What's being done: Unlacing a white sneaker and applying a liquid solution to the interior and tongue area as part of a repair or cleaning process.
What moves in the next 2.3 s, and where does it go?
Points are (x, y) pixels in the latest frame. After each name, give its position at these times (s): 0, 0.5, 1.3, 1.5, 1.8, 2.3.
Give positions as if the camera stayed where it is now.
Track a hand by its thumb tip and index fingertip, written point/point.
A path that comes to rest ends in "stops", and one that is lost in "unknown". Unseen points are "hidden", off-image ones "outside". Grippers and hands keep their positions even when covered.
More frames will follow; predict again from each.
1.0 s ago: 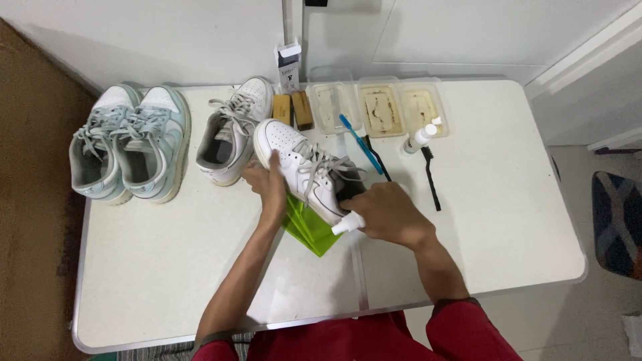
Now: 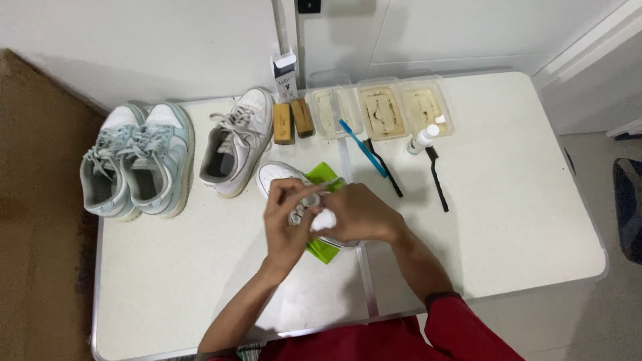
small white spray bottle: (324, 219) (342, 194) (344, 191) (309, 172) (260, 144) (266, 143)
left hand: (319, 203)/(320, 185) (348, 196)/(343, 178) (347, 198)/(344, 180) (304, 173)/(300, 149) (256, 141)/(250, 127) (262, 138)/(255, 126)
right hand: (313, 231)/(322, 218) (321, 212)/(315, 188) (341, 190)/(319, 180) (326, 200)/(322, 161) (329, 249)/(315, 205) (346, 256)/(318, 218)

